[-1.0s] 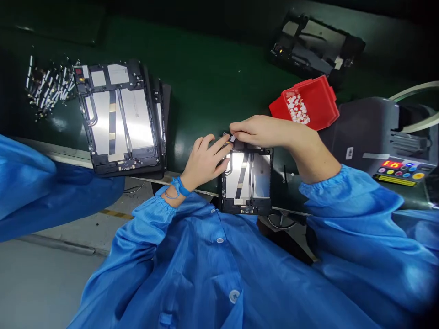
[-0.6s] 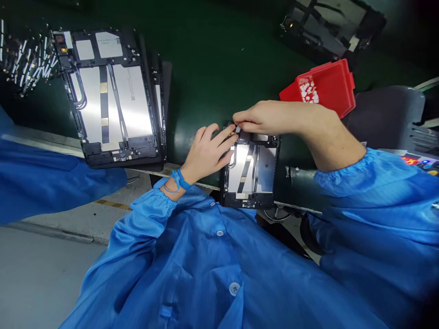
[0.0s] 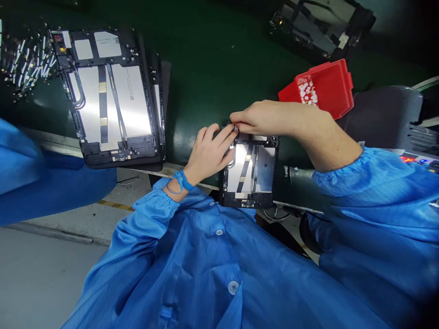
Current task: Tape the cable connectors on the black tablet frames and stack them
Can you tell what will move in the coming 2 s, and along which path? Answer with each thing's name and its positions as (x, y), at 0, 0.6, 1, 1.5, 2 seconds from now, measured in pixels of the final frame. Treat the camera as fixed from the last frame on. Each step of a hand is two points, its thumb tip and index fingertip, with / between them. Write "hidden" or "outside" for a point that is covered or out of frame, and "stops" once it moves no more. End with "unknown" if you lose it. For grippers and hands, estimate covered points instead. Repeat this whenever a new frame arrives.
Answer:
black tablet frame with silver panel: (250, 169) (250, 169) (250, 169) (247, 172) (151, 142)
left hand: (234, 150)/(238, 133) (231, 150)/(236, 133) (228, 148)/(232, 132) (232, 194)/(223, 167) (121, 184)/(106, 143)
right hand: (232, 131)/(239, 130) (229, 127)/(241, 123) (227, 121)/(247, 116) (257, 184)/(264, 161) (190, 158)/(198, 100)

